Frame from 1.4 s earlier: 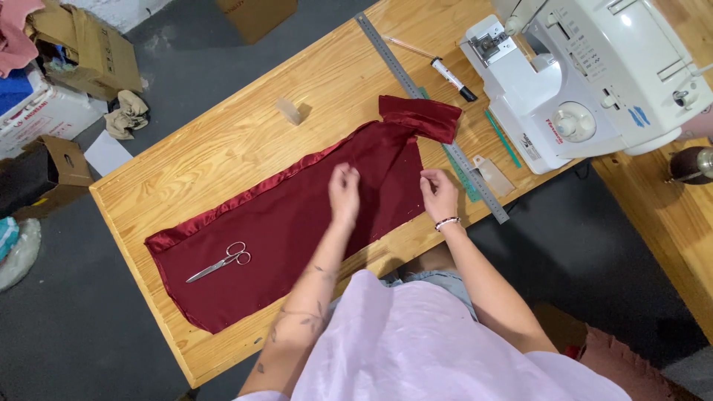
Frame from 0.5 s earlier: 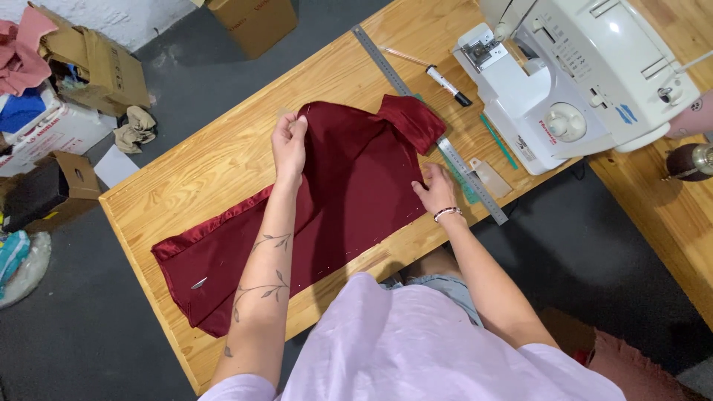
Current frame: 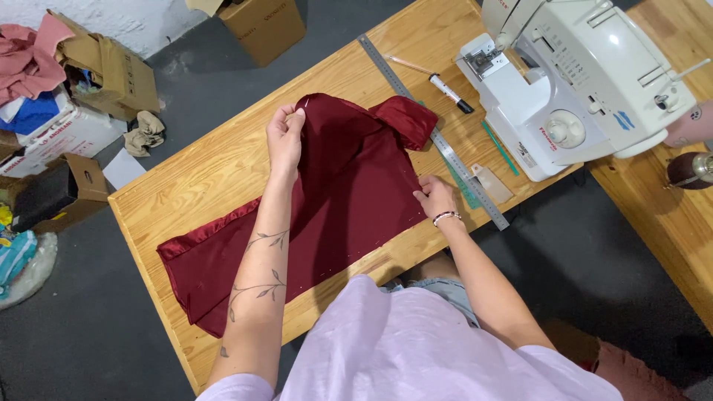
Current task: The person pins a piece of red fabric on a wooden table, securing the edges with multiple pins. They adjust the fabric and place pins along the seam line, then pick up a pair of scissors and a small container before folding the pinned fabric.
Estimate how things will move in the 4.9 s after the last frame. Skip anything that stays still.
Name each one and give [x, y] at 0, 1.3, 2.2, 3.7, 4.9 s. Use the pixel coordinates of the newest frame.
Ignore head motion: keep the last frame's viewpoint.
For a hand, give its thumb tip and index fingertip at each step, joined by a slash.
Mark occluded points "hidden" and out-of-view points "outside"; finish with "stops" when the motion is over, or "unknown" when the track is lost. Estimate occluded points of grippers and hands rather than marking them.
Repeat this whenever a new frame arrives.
dark red satin fabric: [312, 212] [311, 226] stops
left hand: [297, 116]/[300, 111] [324, 170]/[324, 164] [388, 210]/[386, 199] [292, 252]/[283, 230] [317, 280]/[314, 274]
right hand: [414, 193]/[420, 185] [424, 211]/[437, 201] [426, 211]/[430, 207] [416, 208]/[422, 205] [428, 211]/[436, 205]

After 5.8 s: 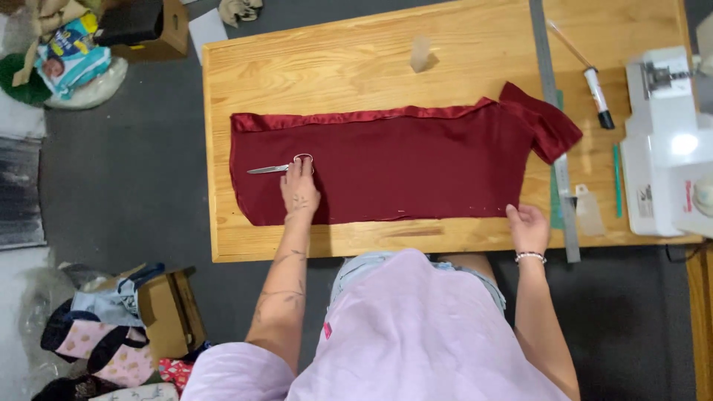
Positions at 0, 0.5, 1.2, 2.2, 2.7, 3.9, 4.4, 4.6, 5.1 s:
metal scissors: [283, 167] [298, 187] [510, 172] [581, 114] [588, 117] [582, 132] stops
small translucent pin container: [419, 55] [419, 55] [419, 55] [439, 47] [450, 52] [463, 64] [540, 58] [565, 67] [569, 65]
left hand: [312, 191]/[309, 159] [303, 188]/[314, 171] [511, 186]/[514, 179] [430, 58]/[421, 52] [450, 63]/[452, 46] [482, 59]/[470, 43] [542, 61]/[546, 38] [576, 64]/[585, 40] [571, 70]/[558, 42]
right hand: [506, 207]/[516, 207] [506, 209]/[515, 204] [492, 200]/[502, 182] [580, 134]/[584, 120] [589, 141]/[593, 129] [480, 43]/[484, 46] [568, 18]/[570, 12] [603, 28]/[609, 25] [606, 110]/[611, 109]

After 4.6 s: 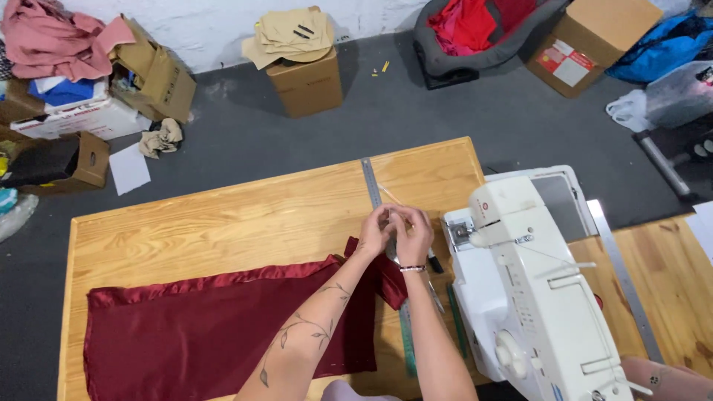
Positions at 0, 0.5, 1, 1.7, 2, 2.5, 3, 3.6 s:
dark red satin fabric: [236, 332] [236, 332] [249, 324] [221, 345] [224, 340] [229, 334] [219, 336] [176, 349]
left hand: [399, 223]/[399, 204] [387, 234]/[375, 210] [343, 370]/[338, 353] [298, 347]/[293, 331] [306, 355]/[301, 333] [314, 334]/[318, 326] [270, 289]/[277, 280] [12, 347]/[31, 341]
right hand: [391, 212]/[395, 210] [411, 276]/[415, 275] [356, 303]/[371, 296] [307, 302]/[314, 295] [364, 356]/[383, 351] [336, 349]/[362, 354] [324, 337]/[334, 337] [303, 336]/[304, 328]

